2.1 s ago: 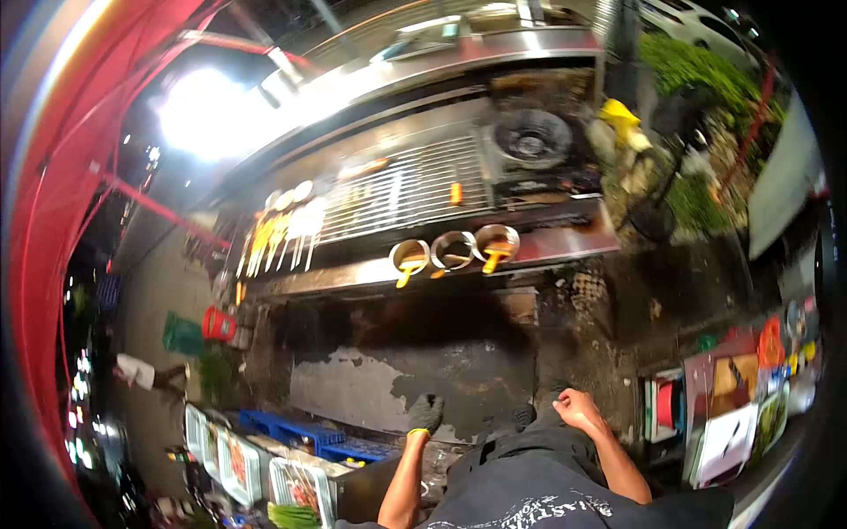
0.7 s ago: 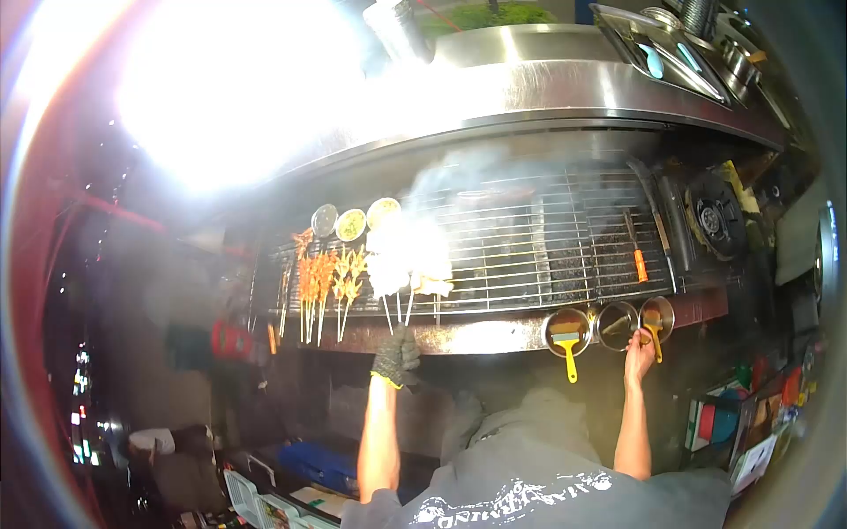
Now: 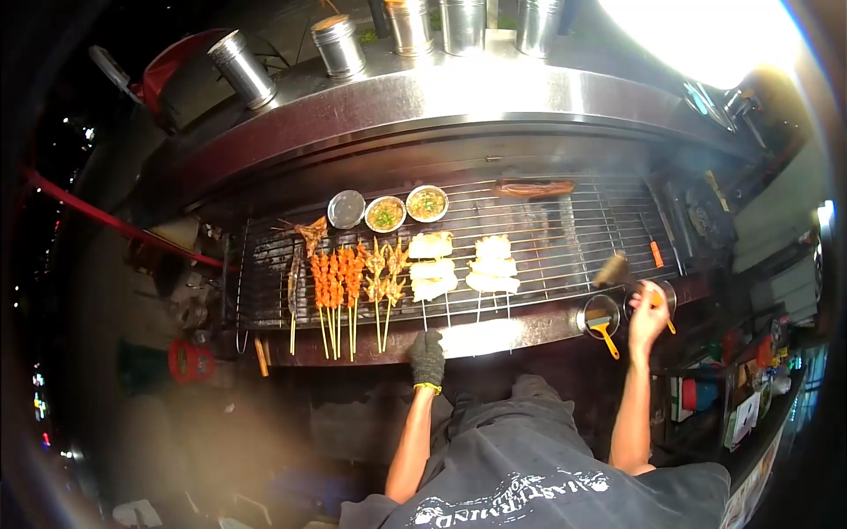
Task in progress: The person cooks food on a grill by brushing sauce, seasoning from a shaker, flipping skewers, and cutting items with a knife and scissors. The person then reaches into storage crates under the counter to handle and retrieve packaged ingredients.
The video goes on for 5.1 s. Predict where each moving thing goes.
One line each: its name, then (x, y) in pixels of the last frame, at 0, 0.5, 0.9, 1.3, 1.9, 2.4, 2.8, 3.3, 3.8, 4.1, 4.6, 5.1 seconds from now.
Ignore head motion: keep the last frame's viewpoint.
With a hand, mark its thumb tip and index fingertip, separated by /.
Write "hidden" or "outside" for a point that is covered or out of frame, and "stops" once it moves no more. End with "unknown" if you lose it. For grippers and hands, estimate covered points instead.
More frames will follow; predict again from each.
wooden-handled basting brush: (621, 275) (432, 287) (425, 246) (428, 250) (428, 235) (431, 255) (442, 259) (490, 287) (621, 290) (648, 310) (641, 272) (466, 285)
pale food slices on double metal skewer: (492, 264) (492, 264) (492, 264) (492, 264) (492, 264) (492, 264) (492, 264) (493, 257) (477, 246) (481, 245) (476, 243) (474, 243)
left hand: (433, 337)/(439, 344) (436, 351)/(446, 349) (425, 350)/(437, 353) (430, 354)/(433, 346) (434, 353)/(438, 346) (430, 339)/(439, 343) (460, 357)/(462, 349) (506, 338)/(514, 332) (479, 314)/(485, 319) (479, 330)/(482, 335) (476, 334)/(466, 325) (473, 342)/(467, 342)
right hand: (647, 287)/(643, 284) (441, 327)/(427, 311) (428, 282)/(415, 266) (431, 281)/(417, 267) (432, 267)/(420, 254) (447, 299)/(432, 280) (455, 308)/(443, 290) (501, 324)/(493, 311) (646, 311)/(644, 310) (661, 315)/(662, 315) (658, 286)/(658, 282) (492, 318)/(482, 303)

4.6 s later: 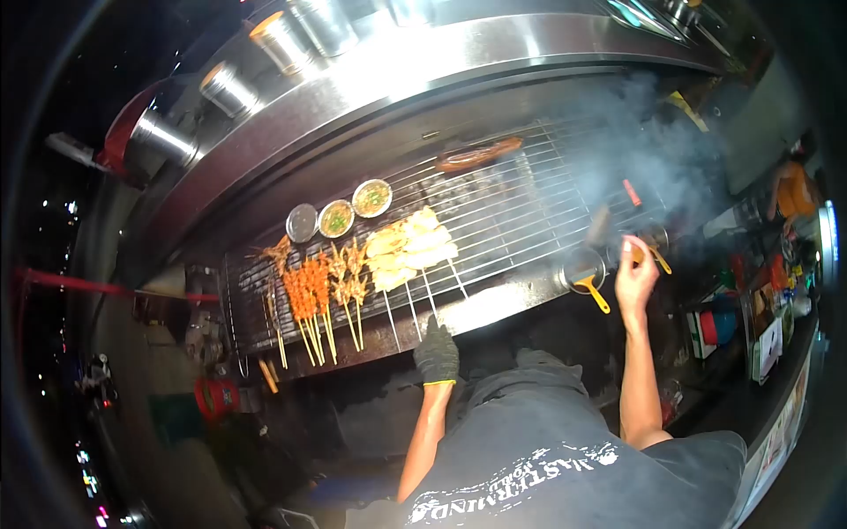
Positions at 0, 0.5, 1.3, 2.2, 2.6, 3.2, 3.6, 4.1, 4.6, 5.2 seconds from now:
wooden-handled basting brush: (607, 230) (408, 287) (630, 265) (625, 272) stops
yellow-handled basting brush: (590, 288) (590, 288) (590, 288) (592, 280) (600, 273) (288, 224) (266, 239) (352, 213) (547, 256) (585, 280)
round foil lid: (302, 222) (302, 222) (301, 229) (340, 338) (324, 347) (269, 366) (266, 373) (266, 292) (310, 226) (302, 231)
left hand: (444, 329)/(434, 320) (443, 337)/(439, 337) (300, 240)/(299, 219) (362, 342)/(320, 314) (345, 352)/(302, 327) (272, 374)/(238, 350) (266, 380)/(237, 358) (262, 308)/(235, 275) (312, 250)/(297, 210) (272, 292)/(264, 281)
right hand: (624, 243)/(625, 238) (443, 314)/(428, 301) (649, 271)/(646, 270) (606, 281)/(604, 283) (622, 276)/(620, 274) (294, 235)/(295, 227) (269, 244)/(269, 236) (380, 230)/(376, 231) (573, 289)/(568, 283) (601, 287)/(598, 286)

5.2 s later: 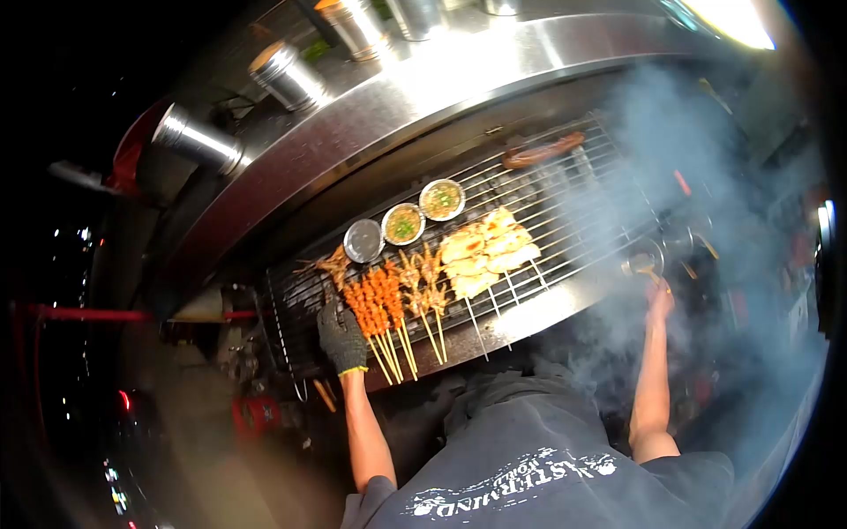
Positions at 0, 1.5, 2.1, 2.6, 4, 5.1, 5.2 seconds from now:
skewered chicken wing: (333, 264) (325, 266) (331, 266) (323, 275) (586, 235) (553, 224) (552, 223)
tall steel seasoning shaker: (197, 139) (197, 139) (197, 139) (197, 139) (509, 243) (582, 181) (583, 177)
left hand: (345, 312)/(334, 301) (316, 295)/(313, 287) (310, 280)/(309, 270) (316, 317)/(312, 317) (527, 258)/(520, 219) (549, 282)/(537, 277) (548, 282)/(539, 279)
right hand: (662, 278)/(658, 276) (579, 360)/(578, 361) (579, 372)/(579, 371) (618, 366)/(619, 364) (587, 278)/(560, 286) (603, 158)/(592, 158) (607, 154)/(595, 153)

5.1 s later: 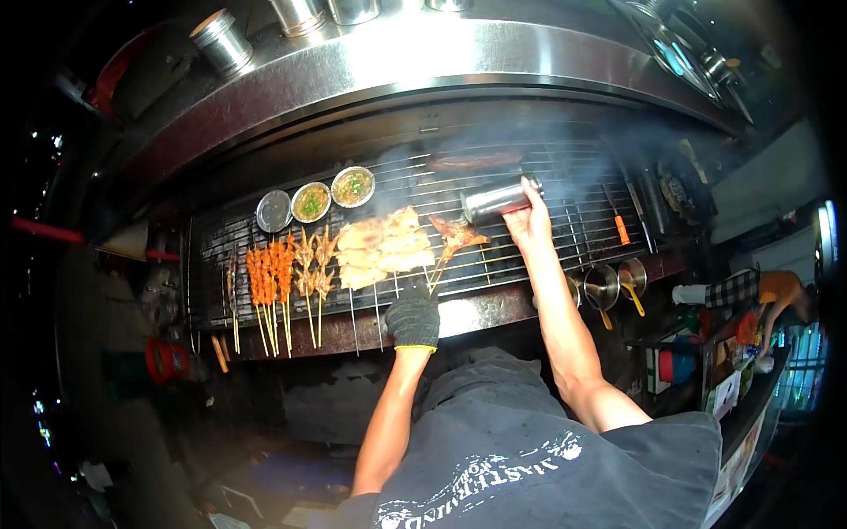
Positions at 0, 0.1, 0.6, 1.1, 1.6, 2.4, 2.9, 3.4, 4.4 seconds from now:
yellow-handled basting brush: (555, 315) (555, 315) (555, 315) (555, 315) (555, 315) (555, 315) (555, 315) (563, 303) (583, 247)
skewered chicken wing: (454, 237) (454, 235) (463, 238) (465, 241) (464, 240) (468, 236) (468, 236) (468, 236) (467, 225)
tall steel seasoning shaker: (500, 200) (501, 196) (516, 213) (516, 204) (525, 216) (537, 279) (216, 203) (162, 73) (163, 69)
left hand: (433, 295)/(422, 287) (432, 295)/(424, 289) (458, 305)/(454, 307) (475, 312)/(451, 313) (473, 309)/(455, 312) (476, 323)/(456, 318) (209, 180)/(203, 176) (174, 68)/(144, 82) (469, 298)/(466, 307)
right hand: (527, 181)/(517, 179) (531, 178)/(521, 174) (547, 196)/(539, 190) (540, 191)/(532, 186) (553, 203)/(543, 197) (567, 256)/(544, 256) (517, 335)/(504, 340) (576, 312)/(575, 312) (616, 268)/(612, 259)

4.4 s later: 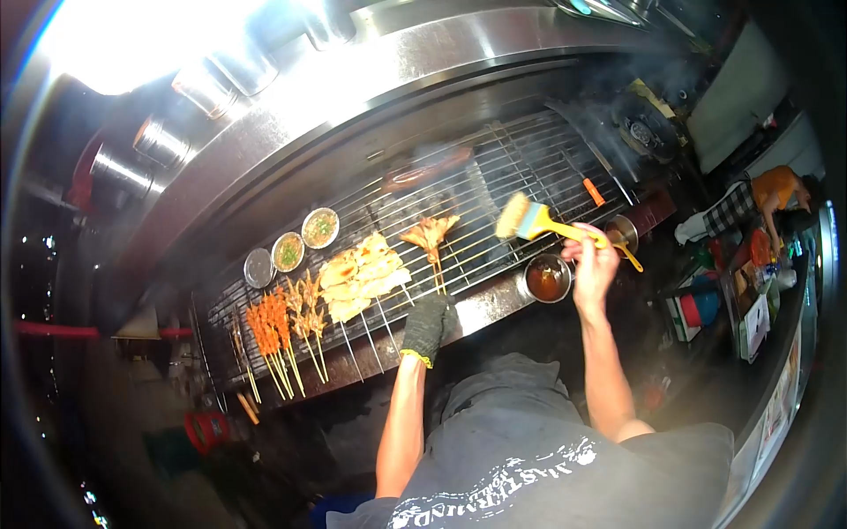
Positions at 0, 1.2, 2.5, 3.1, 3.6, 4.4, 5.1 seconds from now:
yellow-handled basting brush: (543, 222) (542, 247) (541, 294) stops
skewered chicken wing: (430, 234) (409, 234) (238, 283) stops
knife with light blue handle: hidden hidden hidden hidden hidden (565, 143) (232, 363)
skewered whole fish: (240, 339) (240, 339) (240, 339) (245, 336) (243, 335) (240, 338) (259, 328)
left hand: (447, 303)/(449, 311) (422, 312)/(424, 323) (210, 372)/(212, 372) (267, 397)/(270, 398) (269, 410)/(271, 412) (264, 388)/(268, 392) (293, 387)/(297, 386)
right hand: (582, 233)/(575, 226) (587, 255)/(579, 248) (536, 353)/(531, 356) (513, 269)/(508, 277) outside (537, 173)/(533, 168) (256, 403)/(243, 377)

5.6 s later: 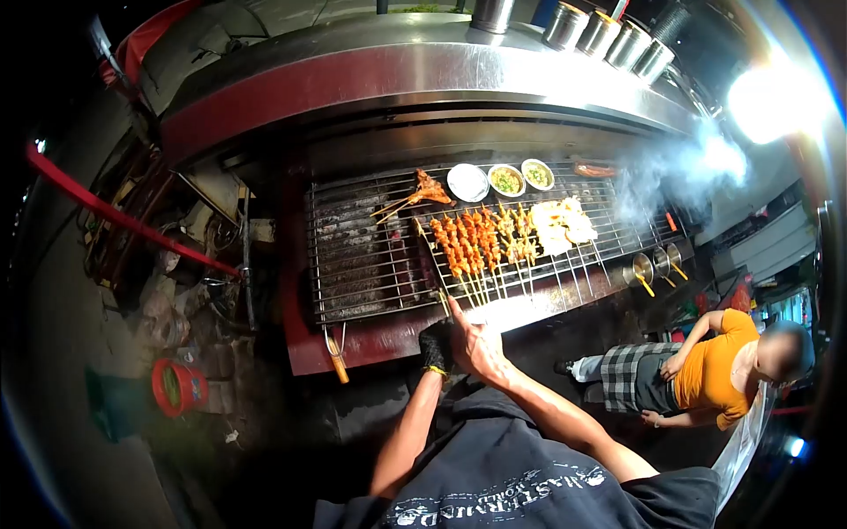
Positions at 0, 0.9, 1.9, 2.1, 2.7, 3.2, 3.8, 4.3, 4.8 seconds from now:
knife with light blue handle: (435, 271) (432, 260) (477, 301) (478, 297) (475, 296) (478, 299) (557, 264) (485, 255) (470, 257)
left hand: (454, 331)/(450, 333) (451, 321)/(449, 315) (441, 321)/(445, 336) (437, 321)/(441, 338) (432, 278)/(423, 270) (414, 202)/(416, 205) (419, 209)/(418, 211) (410, 302)/(408, 303) (429, 333)/(429, 331)
right hand: (458, 336)/(457, 294) (451, 319)/(448, 282) (515, 323)/(506, 314) (520, 312)/(513, 319) (518, 312)/(516, 325) (513, 316)/(503, 319) (590, 292)/(576, 290) (518, 269)/(508, 269) (507, 275)/(496, 276)

